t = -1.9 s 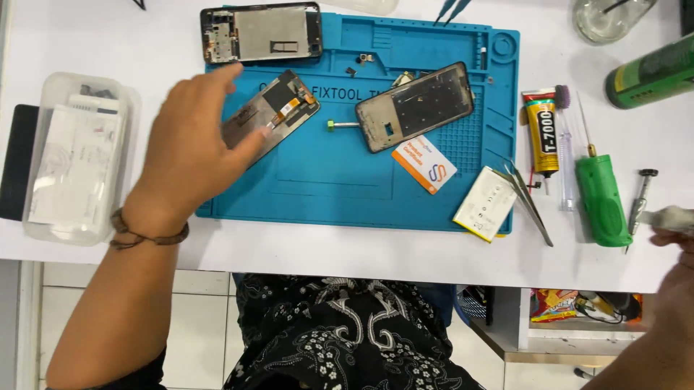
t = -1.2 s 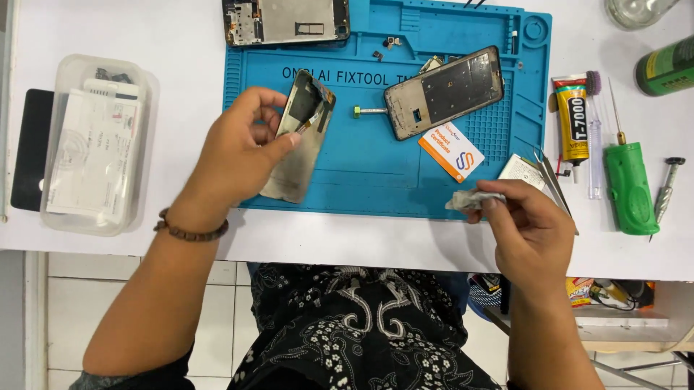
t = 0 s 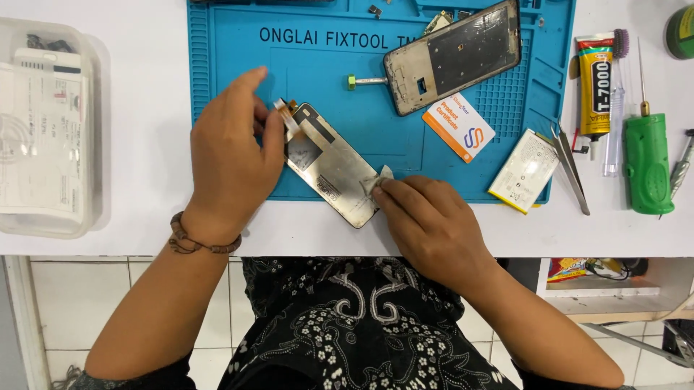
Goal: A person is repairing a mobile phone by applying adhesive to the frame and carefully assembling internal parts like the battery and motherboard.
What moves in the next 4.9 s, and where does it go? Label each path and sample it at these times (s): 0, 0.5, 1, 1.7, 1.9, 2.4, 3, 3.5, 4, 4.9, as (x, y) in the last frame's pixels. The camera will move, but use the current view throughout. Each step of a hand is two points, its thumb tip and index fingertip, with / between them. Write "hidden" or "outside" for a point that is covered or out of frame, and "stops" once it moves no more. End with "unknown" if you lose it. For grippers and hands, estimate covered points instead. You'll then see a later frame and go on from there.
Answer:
phone display panel with flex cable: (333, 165) (322, 166) (325, 166) (323, 168) (322, 169) (328, 167) (334, 157) (341, 150) stops
crumpled grey-white wiping cloth: (380, 180) (358, 148) (340, 145) (313, 119) (320, 122) (361, 161) (374, 153) (391, 148) (390, 182) (375, 190)
left hand: (277, 110)/(267, 74) (324, 190)/(307, 188) (328, 190)/(304, 139) (327, 190)/(301, 139) (327, 192)/(300, 140) (339, 206)/(301, 136) (353, 194)/(301, 127) (359, 186)/(309, 125) (360, 184)/(320, 129) (358, 181)/(319, 126)
right hand: (386, 205)/(376, 190) (360, 189)/(356, 175) (355, 186)/(339, 159) (330, 162)/(318, 132) (332, 163)/(319, 136) (378, 198)/(358, 173) (386, 194)/(370, 165) (406, 189)/(388, 168) (396, 200)/(391, 185) (383, 216)/(371, 197)

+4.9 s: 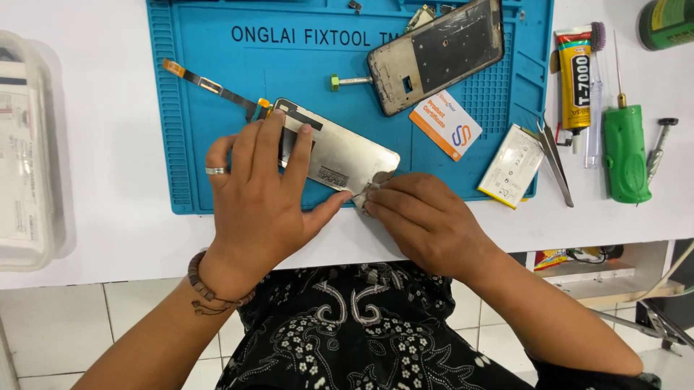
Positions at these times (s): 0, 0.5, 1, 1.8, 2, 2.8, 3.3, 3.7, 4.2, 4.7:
phone display panel with flex cable: (334, 153) (324, 146) (318, 147) (338, 158) (349, 146) (345, 109) (334, 158) (323, 156) (315, 154) (308, 149)
crumpled grey-white wiping cloth: (370, 193) (341, 176) (327, 169) (398, 167) (453, 174) (483, 169) (408, 176) (340, 181) (297, 175) (299, 175)
left hand: (351, 185)/(308, 129) (292, 179)/(286, 146) (291, 173)/(287, 148) (323, 163)/(347, 147) (334, 166)/(353, 145) (320, 81)/(300, 103) (321, 181)/(327, 172) (272, 170)/(281, 163) (248, 161)/(266, 156) (239, 159)/(256, 155)
right hand: (380, 220)/(367, 201) (358, 204)/(340, 186) (341, 194)/(326, 177) (421, 172)/(406, 170) (476, 180)/(463, 173) (507, 172)/(495, 166) (427, 189)/(414, 181) (355, 207)/(336, 193) (320, 198)/(294, 185) (319, 197)/(291, 181)

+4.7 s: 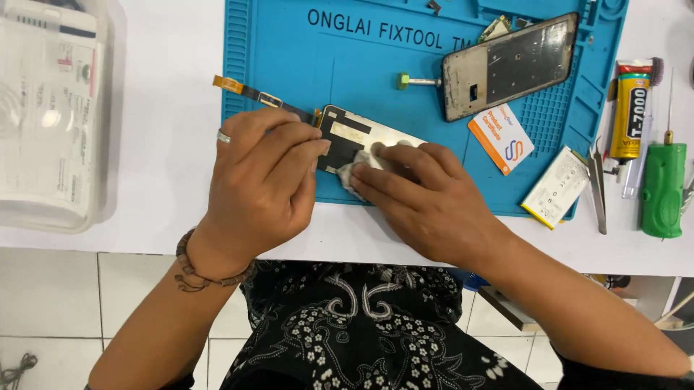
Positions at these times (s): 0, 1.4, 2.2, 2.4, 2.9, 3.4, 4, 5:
phone display panel with flex cable: (377, 148) (358, 150) (367, 154) (384, 159) stops
crumpled grey-white wiping cloth: (355, 173) (327, 141) (372, 147) (374, 169) (425, 163) (388, 142) (393, 174) (405, 184)
left hand: (306, 150)/(323, 148) (286, 150)/(310, 142) (296, 153)/(311, 142) (316, 153)/(314, 135) (331, 143)/(327, 120) (321, 133)/(320, 116) stops
right hand: (372, 197)/(346, 178) (344, 172)/(321, 149) (378, 183)/(363, 152) (384, 192)/(371, 157) (425, 198)/(418, 163) (398, 193)/(390, 158) (407, 210)/(392, 182) (419, 218)/(400, 189)

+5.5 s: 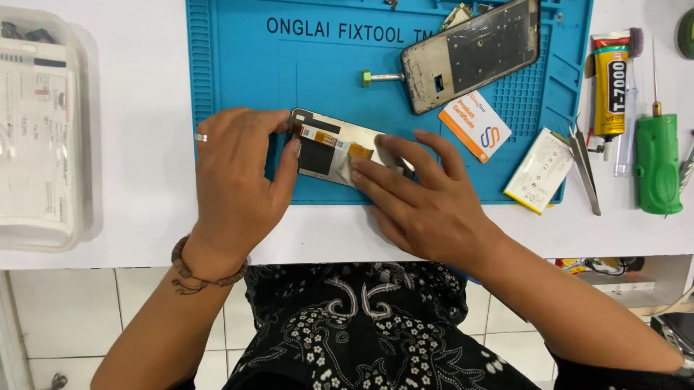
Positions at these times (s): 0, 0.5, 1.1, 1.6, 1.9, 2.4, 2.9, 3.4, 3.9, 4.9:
phone display panel with flex cable: (349, 152) (355, 154) (354, 151) (358, 155) (349, 153) (343, 152) (358, 152) (359, 153) (345, 153) (341, 172)
crumpled grey-white wiping cloth: (348, 169) (355, 174) (411, 142) (407, 153) (379, 125) (327, 117) (412, 177) (387, 181) (353, 176) (322, 182)
left hand: (293, 139)/(289, 119) (290, 139)/(288, 120) (293, 140)/(289, 119) (291, 142)/(288, 120) (288, 141)/(288, 122) (288, 141)/(286, 122) (289, 143)/(287, 122) (288, 140)/(284, 117) (267, 126)/(258, 125) (289, 153)/(302, 130)
right hand: (374, 206)/(357, 174) (377, 211)/(356, 178) (405, 199)/(401, 162) (408, 195)/(398, 161) (372, 180)/(363, 144) (331, 177)/(313, 141) (418, 225)/(409, 188) (393, 222)/(383, 185) (358, 179)/(349, 172) (308, 133)/(298, 120)

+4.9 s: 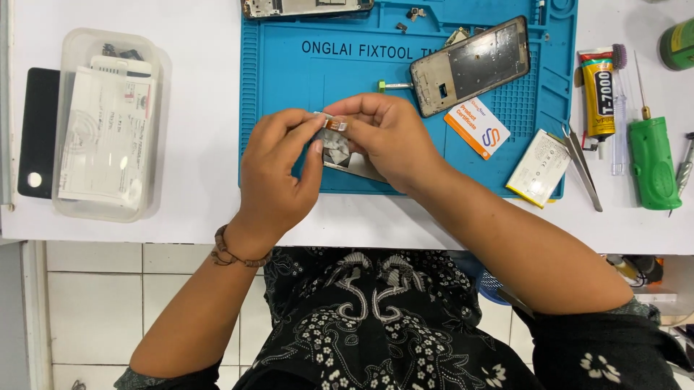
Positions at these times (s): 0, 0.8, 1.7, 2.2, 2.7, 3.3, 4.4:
phone display panel with flex cable: (358, 157) (368, 163) (365, 163) (368, 163) (367, 161) (369, 151) (384, 154)
crumpled grey-white wiping cloth: (336, 146) (336, 146) (336, 146) (336, 146) (358, 151) (434, 142) hidden
left hand: (316, 141)/(326, 122) (323, 135)/(331, 126) (329, 132)/(328, 131) (331, 132)/(330, 131) (332, 139)/(331, 136) (306, 118)/(307, 107) (326, 134)/(320, 123)
right hand: (331, 127)/(323, 118) (343, 137)/(338, 122) (341, 132)/(335, 121) (342, 134)/(332, 119) (336, 143)/(340, 125) (433, 130)/(434, 112) (619, 288)/(621, 277)

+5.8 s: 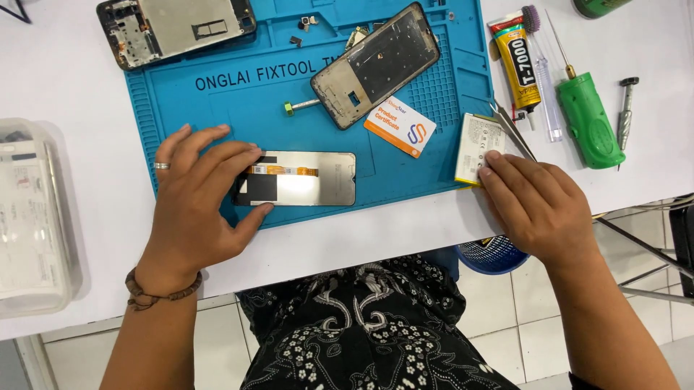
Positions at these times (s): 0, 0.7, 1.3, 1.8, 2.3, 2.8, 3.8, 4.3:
phone battery with yellow edge: (479, 149) (537, 91) (289, 87) (318, 123) (322, 122) (323, 129) (332, 124) (335, 99)
left hand: (273, 201)/(259, 156) (275, 210)/(262, 157) (274, 81)/(289, 63) (293, 97)/(294, 71) (300, 106)/(296, 76) (277, 96)/(294, 84) (283, 97)/(303, 98) (311, 111)/(321, 103)
right hand: (482, 181)/(484, 171) (589, 102)/(582, 97) (342, 112)/(336, 97) (345, 127)/(339, 122) (347, 119)/(344, 123) (349, 122)/(343, 125) (354, 112)/(346, 115) (360, 101)/(356, 95)

